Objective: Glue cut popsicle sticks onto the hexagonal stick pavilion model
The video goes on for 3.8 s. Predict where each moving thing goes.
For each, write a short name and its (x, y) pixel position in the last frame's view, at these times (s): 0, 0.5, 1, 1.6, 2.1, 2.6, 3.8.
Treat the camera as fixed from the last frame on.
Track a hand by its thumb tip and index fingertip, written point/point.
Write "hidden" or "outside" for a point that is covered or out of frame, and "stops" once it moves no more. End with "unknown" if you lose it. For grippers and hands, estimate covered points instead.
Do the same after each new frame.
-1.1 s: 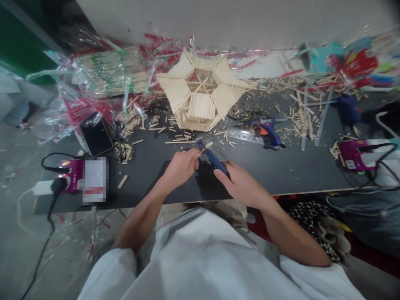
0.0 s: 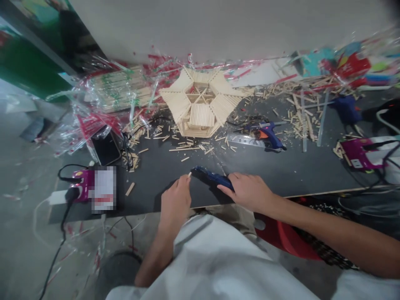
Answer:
long thin wooden stick: (189, 175) (169, 161) stops
blue cutting pliers: (216, 178) (227, 174) stops
blue glue gun with orange trigger: (267, 132) (267, 132) (267, 132) (273, 122) (260, 88) (252, 91) (292, 86)
short cut wooden stick piece: (209, 151) (209, 151) (209, 149) (215, 120) (183, 91) (167, 88) (181, 108)
left hand: (186, 181)/(190, 181) (205, 150)/(205, 143) (205, 149)/(210, 144) (210, 128)/(219, 118) (195, 101)/(192, 89) (175, 98)/(177, 85) (196, 109)/(190, 107)
right hand: (219, 185)/(230, 184) (225, 179)/(236, 160) (254, 147)/(259, 137) (266, 133)/(276, 125) (253, 108)/(259, 100) (248, 110)/(248, 96) (274, 106)/(284, 98)

